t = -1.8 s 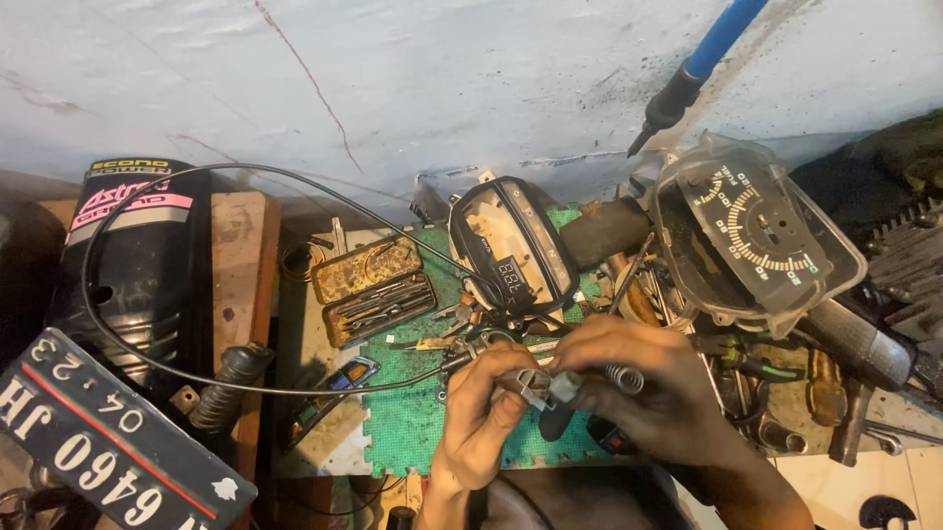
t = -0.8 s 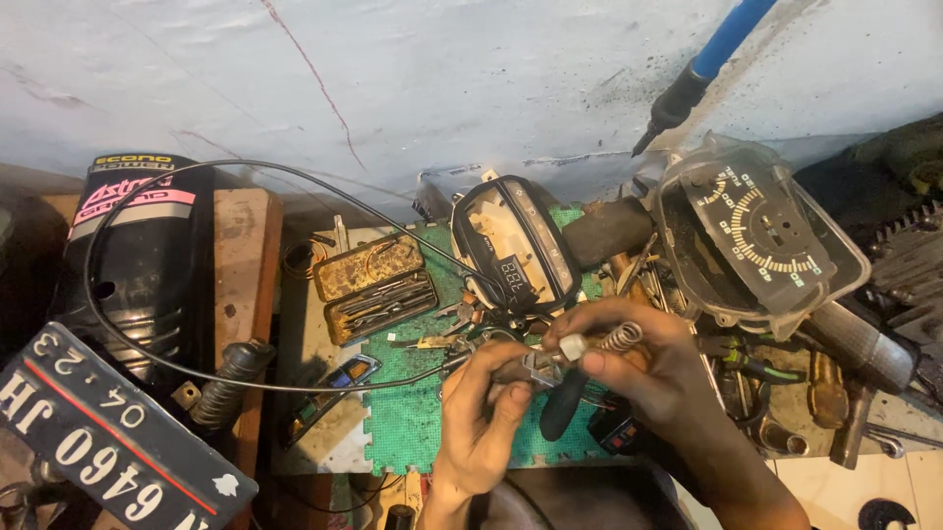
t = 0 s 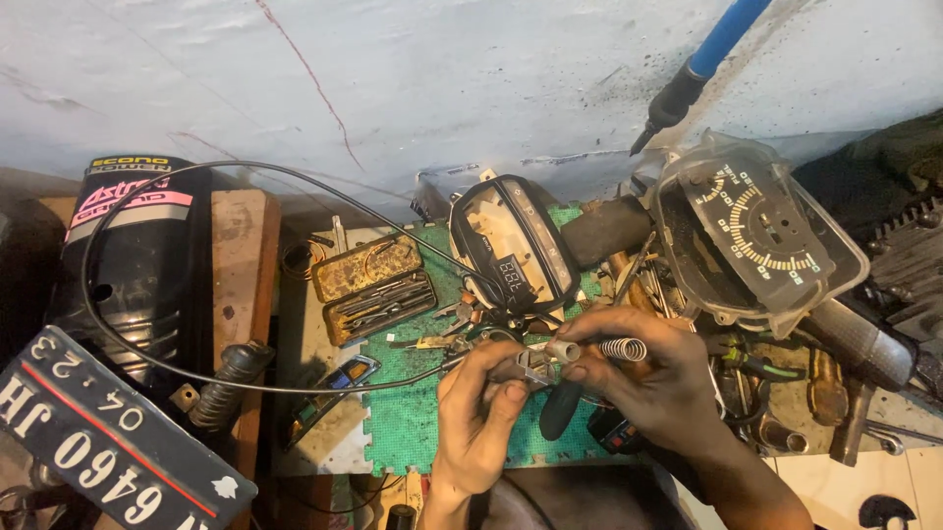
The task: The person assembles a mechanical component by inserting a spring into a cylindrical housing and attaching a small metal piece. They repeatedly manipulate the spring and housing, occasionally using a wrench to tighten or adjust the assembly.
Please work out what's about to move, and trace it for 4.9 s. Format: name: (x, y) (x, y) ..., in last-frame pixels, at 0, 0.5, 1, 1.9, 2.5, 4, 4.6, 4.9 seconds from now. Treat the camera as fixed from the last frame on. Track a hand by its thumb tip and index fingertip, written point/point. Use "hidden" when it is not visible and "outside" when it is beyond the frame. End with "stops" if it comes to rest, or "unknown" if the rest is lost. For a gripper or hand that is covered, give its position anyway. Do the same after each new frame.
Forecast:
silver metal throttle slide: (533, 367) (533, 367) (527, 374) (528, 402) (530, 393) (528, 396) (534, 403) (534, 395)
metal coil spring: (622, 349) (620, 352) (642, 408) (637, 401) (633, 396) (631, 413) (627, 432) (622, 443)
small white plastic spring retainer: (563, 352) (560, 355) (576, 356) (580, 391) (568, 397) (558, 395) (548, 401) (547, 394)
left hand: (520, 384)/(521, 353) (520, 385)/(520, 353) (524, 387)/(524, 357) (531, 418)/(530, 376) (537, 409)/(532, 371) (542, 406)/(536, 368) (545, 402)/(536, 365) (543, 398)/(534, 358)
right hand: (565, 369)/(567, 333) (562, 376)/(564, 336) (578, 365)/(610, 352) (594, 390)/(627, 395) (563, 415)/(578, 371) (561, 414)/(562, 373) (553, 425)/(562, 383) (559, 422)/(559, 390)

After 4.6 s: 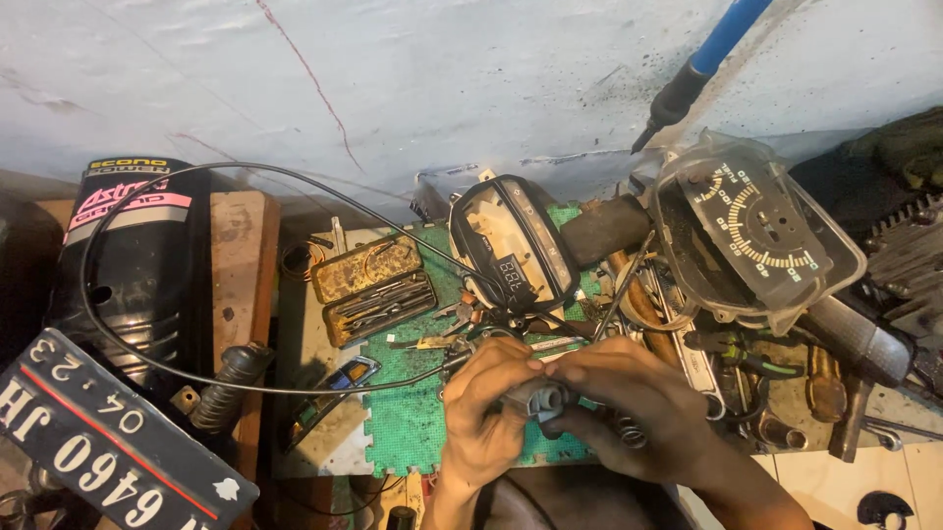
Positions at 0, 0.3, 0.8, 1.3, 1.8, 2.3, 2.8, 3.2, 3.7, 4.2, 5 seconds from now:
silver metal throttle slide: (533, 400) (534, 393) (536, 402) (540, 376) (551, 363) (543, 361) (544, 333) (569, 327) (567, 329) (545, 336) (521, 367)
metal coil spring: (628, 428) (623, 440) (635, 431) (654, 379) (636, 323) (607, 344) (606, 305) (627, 293) (625, 299) (607, 318) hidden
small white plastic spring retainer: (548, 397) (548, 391) (559, 377) (570, 363) (583, 347) (571, 352) hidden hidden hidden hidden hidden
left hand: (544, 399)/(535, 362) (543, 395)/(534, 355) (536, 382)/(533, 358) (536, 388)/(532, 353) (536, 372)/(532, 358) (534, 367)/(533, 348) (536, 352)/(535, 329) (520, 369)/(516, 357) (517, 366)/(512, 364) (520, 366)/(507, 330) (500, 369)/(509, 345)
right hand: (553, 422)/(562, 379) (560, 419)/(559, 387) (577, 426)/(590, 396) (660, 379)/(644, 358) (653, 325)/(620, 311) (585, 355)/(597, 322) (569, 350)/(616, 252) (588, 334)/(631, 240) (588, 337)/(624, 252) (574, 348)/(614, 268) (551, 407)/(547, 371)

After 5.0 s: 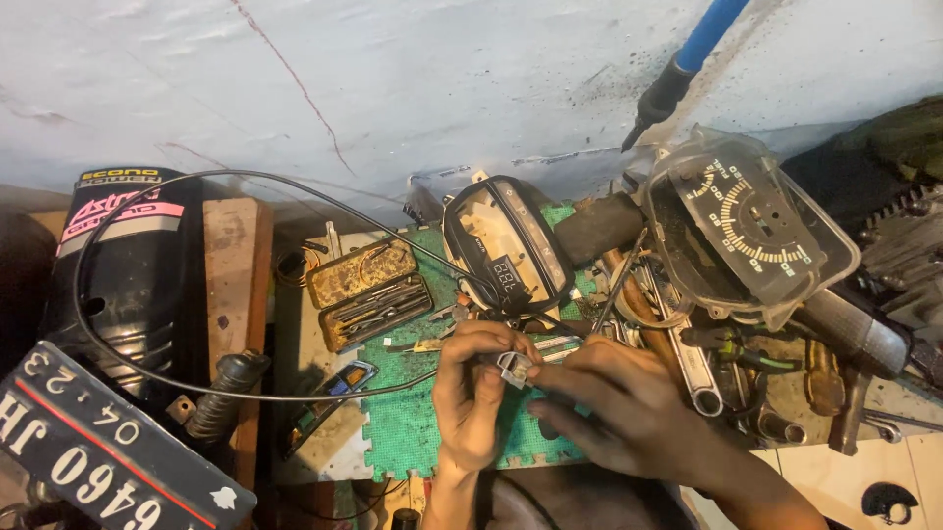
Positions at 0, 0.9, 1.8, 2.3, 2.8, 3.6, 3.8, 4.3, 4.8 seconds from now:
silver metal throttle slide: (516, 368) (555, 348) (540, 353) (530, 387) (467, 379) (395, 371) stops
metal coil spring: hidden (619, 368) (617, 331) (605, 367) (614, 361) (627, 352) (627, 356) (624, 362) (631, 340)
small white plastic spring retainer: hidden hidden (558, 324) (550, 374) (563, 363) (580, 347) (565, 343) (550, 362) (517, 351)
left hand: (496, 370)/(504, 346) (519, 356)/(523, 347) (535, 372)/(536, 328) (525, 409)/(532, 365) (502, 475)/(504, 436) (397, 399)/(384, 390) (428, 415)/(428, 419) (552, 379)/(531, 349) (522, 369)/(506, 341)
right hand: (547, 407)/(542, 372) (587, 356)/(588, 334) (576, 333)/(575, 309) (567, 378)/(558, 351) (580, 422)/(556, 400) (580, 372)/(581, 336) (575, 370)/(574, 339) (567, 370)/(564, 344) (605, 347)/(576, 329)

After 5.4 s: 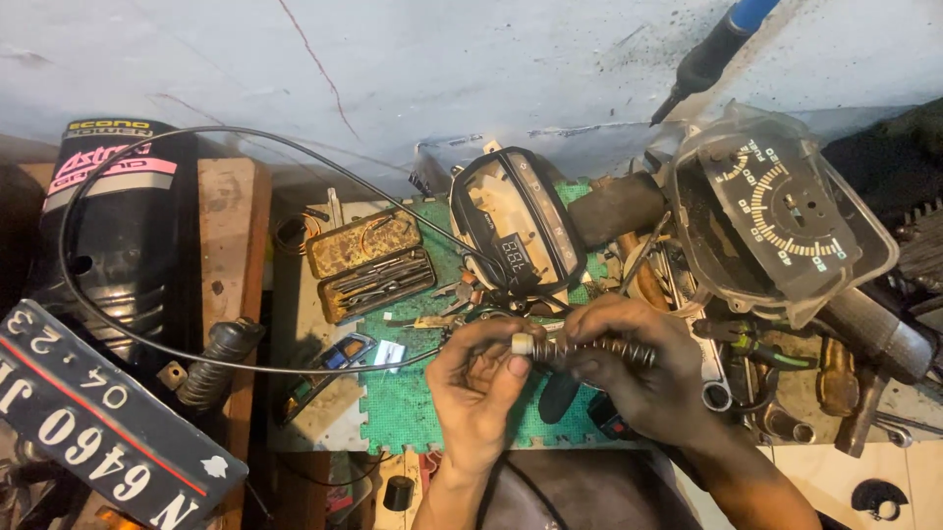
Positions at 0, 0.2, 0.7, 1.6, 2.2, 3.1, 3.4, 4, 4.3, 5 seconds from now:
metal coil spring: (597, 350) (585, 346) (568, 353) (540, 361) (541, 341) (538, 306) (542, 329) (495, 363) hidden hidden
small white plastic spring retainer: (522, 344) (518, 346) (524, 347) (521, 360) (517, 338) (475, 305) (478, 328) (519, 354) (552, 398) hidden
left hand: (520, 360)/(512, 329) (519, 364)/(506, 332) (520, 365)/(511, 345) (523, 371)/(511, 370) (507, 342)/(501, 336) (475, 323)/(457, 311) (478, 331)/(453, 313) (522, 371)/(518, 340) (542, 406)/(548, 369) (411, 430)/(429, 428)
right hand: (574, 358)/(585, 331) (566, 357)/(582, 328) (554, 370)/(557, 333) (545, 380)/(546, 353) (539, 354)/(541, 315) (573, 336)/(577, 304) (574, 348)/(588, 324) (562, 382)/(555, 341) (571, 411)/(564, 381) (606, 366)/(601, 347)

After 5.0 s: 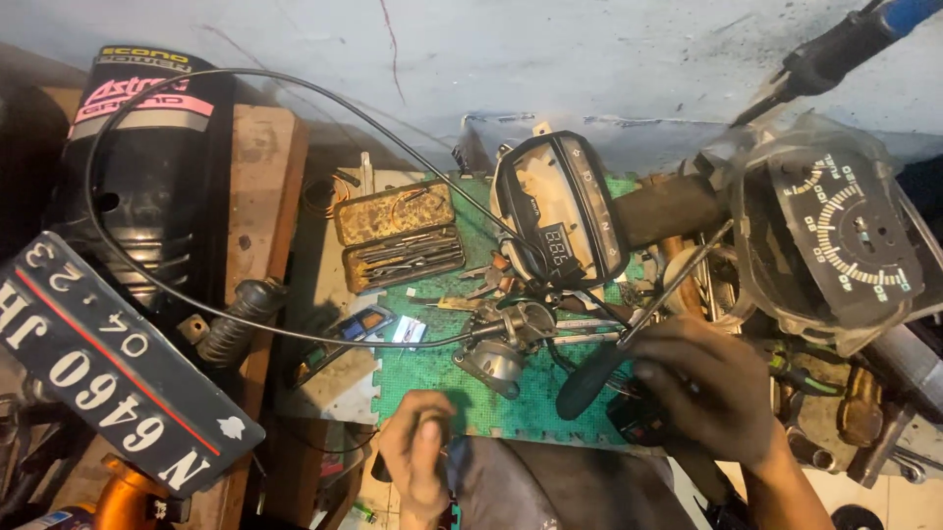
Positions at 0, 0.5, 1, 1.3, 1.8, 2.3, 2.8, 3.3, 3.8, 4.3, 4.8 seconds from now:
metal coil spring: hidden hidden hidden hidden hidden hidden hidden (530, 291) (517, 262) (451, 256) (440, 243)
small white plastic spring retainer: hidden hidden hidden (558, 437) (526, 353) (522, 376) (517, 405) (568, 293) (572, 290) (495, 240) hidden
black throttle cable with metal end cap: (100, 138) (100, 138) (100, 138) (125, 127) (121, 140) (130, 141) (121, 152) (126, 156) (120, 140) (119, 141) (120, 153)
left hand: (429, 415)/(445, 414) (532, 418)/(539, 410) (578, 402)/(571, 373) (591, 402)/(582, 377) (540, 345)/(527, 319) (565, 348)/(565, 332) (558, 417)/(515, 333) (552, 312)/(548, 264) (537, 285)/(536, 199) (498, 252)/(495, 188) (474, 246)/(497, 219)
right hand: (641, 371)/(639, 351) (677, 348)/(679, 324) (578, 328)/(577, 307) (577, 333)/(577, 314) (614, 335)/(609, 327) (628, 349)/(627, 333) (617, 291)/(615, 283) (585, 317)/(576, 300) (571, 327)/(551, 306) (581, 315)/(563, 292) (573, 313)/(555, 290)

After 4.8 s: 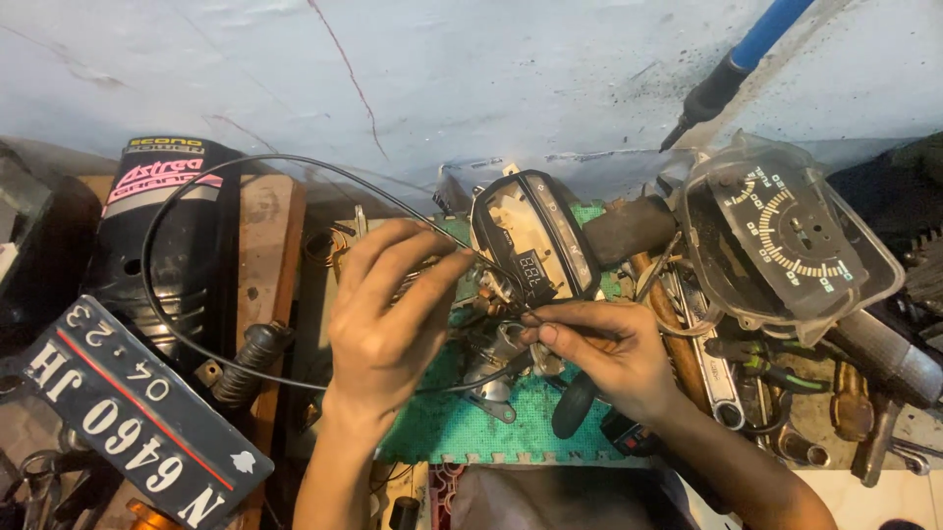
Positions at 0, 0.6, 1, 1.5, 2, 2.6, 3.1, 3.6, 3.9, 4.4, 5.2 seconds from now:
metal coil spring: (417, 275) (434, 444) (551, 414) (556, 393) (740, 351) (670, 343) (622, 337) (649, 337) (646, 335) (637, 338) (561, 339)
small white plastic spring retainer: hidden hidden hidden hidden hidden hidden hidden (709, 333) (704, 323) (694, 332) (614, 359)
black throttle cable with metal end cap: (155, 219) (175, 219) (169, 220) (155, 231) (149, 225) (155, 223) (158, 224) (157, 223) (159, 223) stops
left hand: (449, 277)/(463, 251) (466, 411)/(455, 394) (566, 379)/(533, 335) (564, 381)/(538, 325) (578, 370)/(538, 331) (580, 369)/(539, 334) (588, 367)/(551, 330) (584, 367)/(543, 331) (586, 368)/(544, 333) (584, 367)/(545, 333) (558, 358)/(524, 332)
right hand: (551, 334)/(534, 314) (593, 303)/(576, 298) (590, 334)/(578, 321) (576, 416)/(581, 371) (756, 367)/(742, 334) (698, 348)/(668, 311) (657, 362)/(660, 324) (667, 352)/(713, 310) (669, 347)/(728, 300) (663, 354)/(715, 322) (597, 361)/(611, 330)

